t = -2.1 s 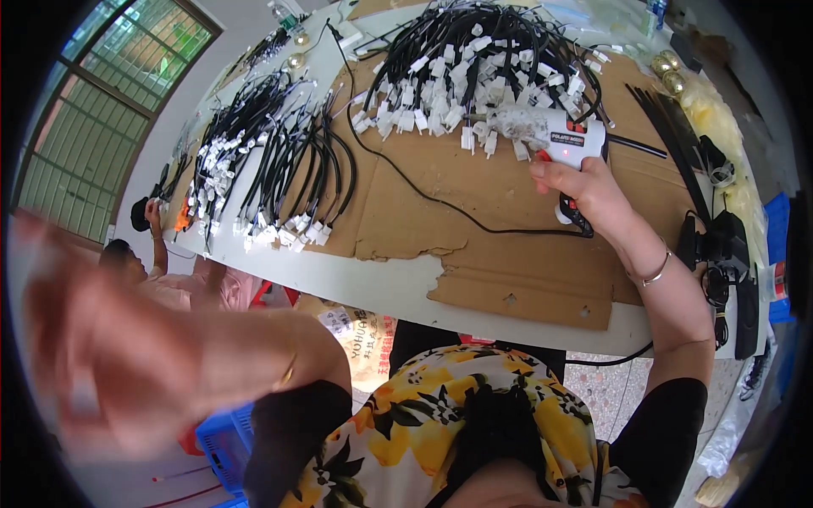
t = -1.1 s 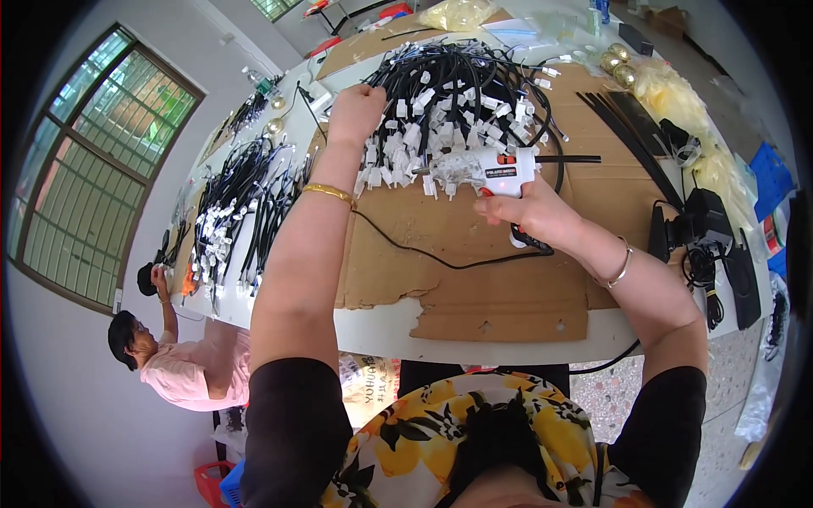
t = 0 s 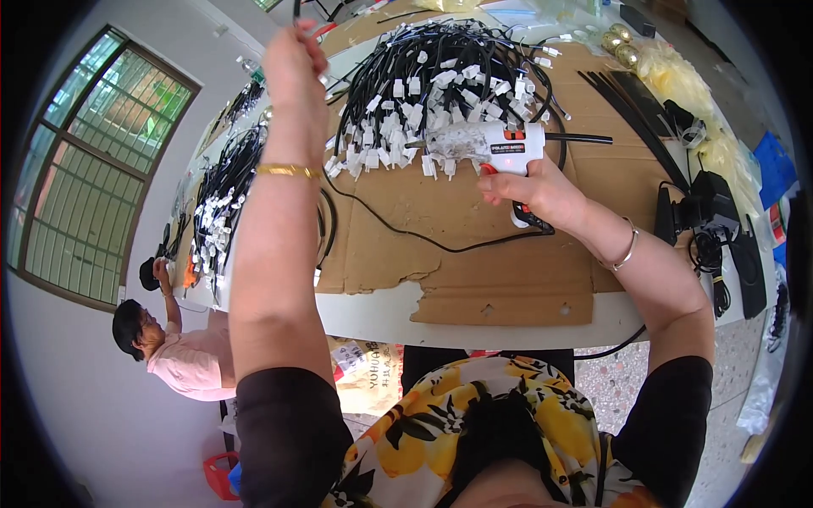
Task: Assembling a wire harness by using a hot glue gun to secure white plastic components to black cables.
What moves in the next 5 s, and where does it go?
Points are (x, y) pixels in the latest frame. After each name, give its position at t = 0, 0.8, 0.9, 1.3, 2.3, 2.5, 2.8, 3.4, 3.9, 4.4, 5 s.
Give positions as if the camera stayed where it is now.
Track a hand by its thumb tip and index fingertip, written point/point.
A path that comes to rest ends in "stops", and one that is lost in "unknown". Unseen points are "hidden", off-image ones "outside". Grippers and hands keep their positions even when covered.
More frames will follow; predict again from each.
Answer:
white hot glue gun: (503, 147) (515, 138) (514, 141) (503, 157) (501, 156) (501, 163) (500, 167) (497, 170) (498, 170) (495, 169) (497, 160)
black cable with white connector: (297, 13) (403, 99) (416, 97) (451, 104) stops
left hand: (300, 32)/(312, 25) (417, 183)/(420, 158) (416, 183)/(418, 159) (410, 182)/(419, 169) (420, 187)/(413, 174) stops
right hand: (487, 185)/(484, 179) (493, 174)/(488, 174) (493, 178)/(490, 176) (491, 201)/(487, 180) (489, 197)/(485, 177) (490, 202)/(485, 183) (489, 206)/(485, 188) (479, 206)/(481, 187) stops

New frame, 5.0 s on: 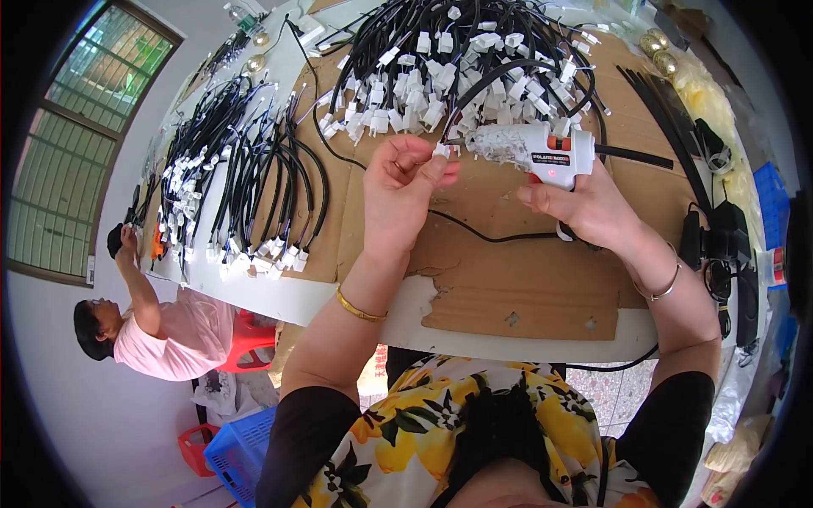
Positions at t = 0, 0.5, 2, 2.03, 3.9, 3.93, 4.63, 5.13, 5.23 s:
black cable with white connector: (493, 75) (499, 83) (496, 78) (496, 77) (494, 88) (497, 87) (509, 99) stops
left hand: (441, 158)/(431, 147) (439, 160)/(418, 144) (432, 156)/(427, 145) (431, 156)/(427, 145) (432, 160)/(404, 142) (431, 159)/(404, 143) (432, 160)/(403, 150) stops
right hand: (523, 197)/(529, 171) (522, 199)/(527, 174) (525, 190)/(530, 165) (525, 190)/(529, 165) (538, 183)/(539, 172) (536, 185)/(538, 172) (522, 199)/(527, 176) stops

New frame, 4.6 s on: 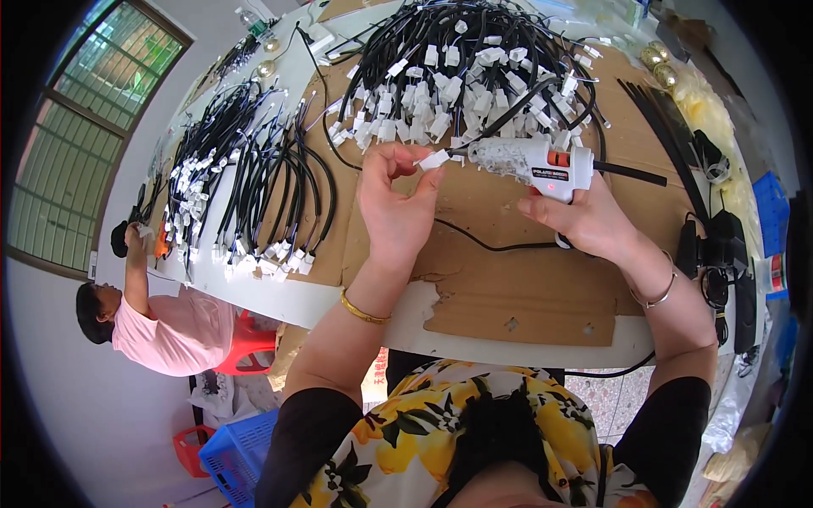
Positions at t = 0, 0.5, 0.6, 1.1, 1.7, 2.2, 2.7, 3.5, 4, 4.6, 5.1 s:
black cable with white connector: (512, 112) (514, 115) (514, 115) (520, 119) (502, 104) (495, 95) stops
left hand: (438, 169)/(410, 160) (438, 170)/(412, 159) (438, 170)/(411, 159) (437, 172)/(414, 158) (437, 167)/(412, 153) (430, 161)/(421, 149) (427, 160)/(425, 151) (432, 163)/(420, 149) stops

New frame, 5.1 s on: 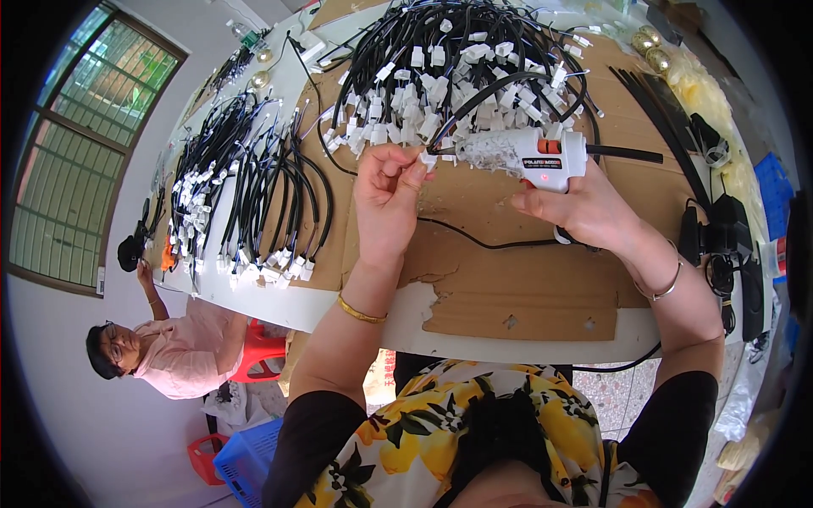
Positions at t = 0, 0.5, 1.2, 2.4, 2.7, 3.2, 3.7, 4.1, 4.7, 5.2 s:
black cable with white connector: (483, 93) (483, 94) (480, 92) (486, 87) (487, 87) (483, 90) (480, 99) (496, 107) (503, 111) (505, 111)

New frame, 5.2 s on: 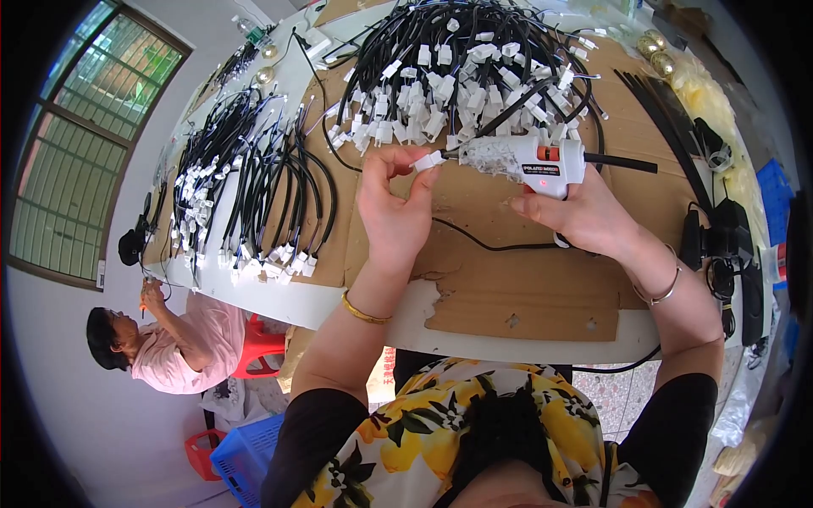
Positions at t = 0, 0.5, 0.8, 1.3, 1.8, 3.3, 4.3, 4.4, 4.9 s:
white hot glue gun: (539, 160) (542, 157) (540, 157) (542, 155) (575, 141) (571, 146) (551, 160) (550, 159) (546, 168)
black cable with white connector: (511, 110) (485, 94) (488, 94) (485, 92) (461, 79) hidden (320, 190) (315, 187) (311, 196)
left hand: (431, 169)/(410, 158) (420, 160)/(407, 151) (421, 161)/(414, 152) (415, 161)/(414, 153) (439, 169)/(419, 159) (161, 159)/(153, 169) (319, 259)/(304, 256) (311, 257)/(297, 255) (307, 269)/(294, 270)
right hand: (518, 207)/(524, 189) (517, 205)/(522, 181) (516, 204)/(521, 180) (518, 200)/(524, 181) (542, 191)/(543, 171) (553, 187)/(546, 170) (527, 204)/(524, 182) (526, 203)/(525, 182) (526, 210)/(520, 185)

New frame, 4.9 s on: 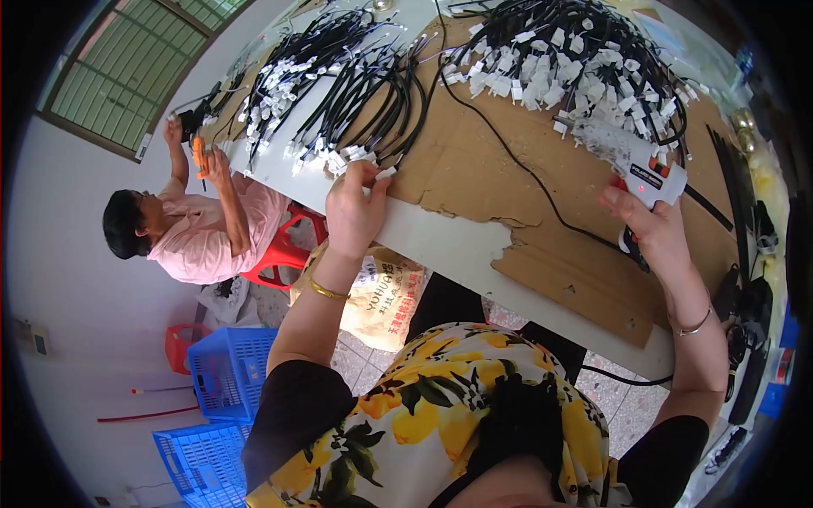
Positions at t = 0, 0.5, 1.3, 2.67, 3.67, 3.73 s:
white hot glue gun: (643, 168) (636, 169) (630, 168) (639, 152) (645, 163) (647, 163)
black cable with white connector: (423, 109) (445, 113) stops
black cable with white connector: hidden hidden hidden (494, 12) (554, 65) (554, 65)
left hand: (384, 179)/(372, 173) (383, 175)/(372, 165) (440, 79)/(431, 64) (476, 37)/(469, 30) (536, 78)/(539, 77) (525, 81)/(527, 78)
right hand: (617, 195)/(615, 174) (610, 195)/(609, 181) (604, 195)/(606, 183) (620, 172)/(612, 177) (624, 194)/(609, 190) (625, 191)/(611, 188)

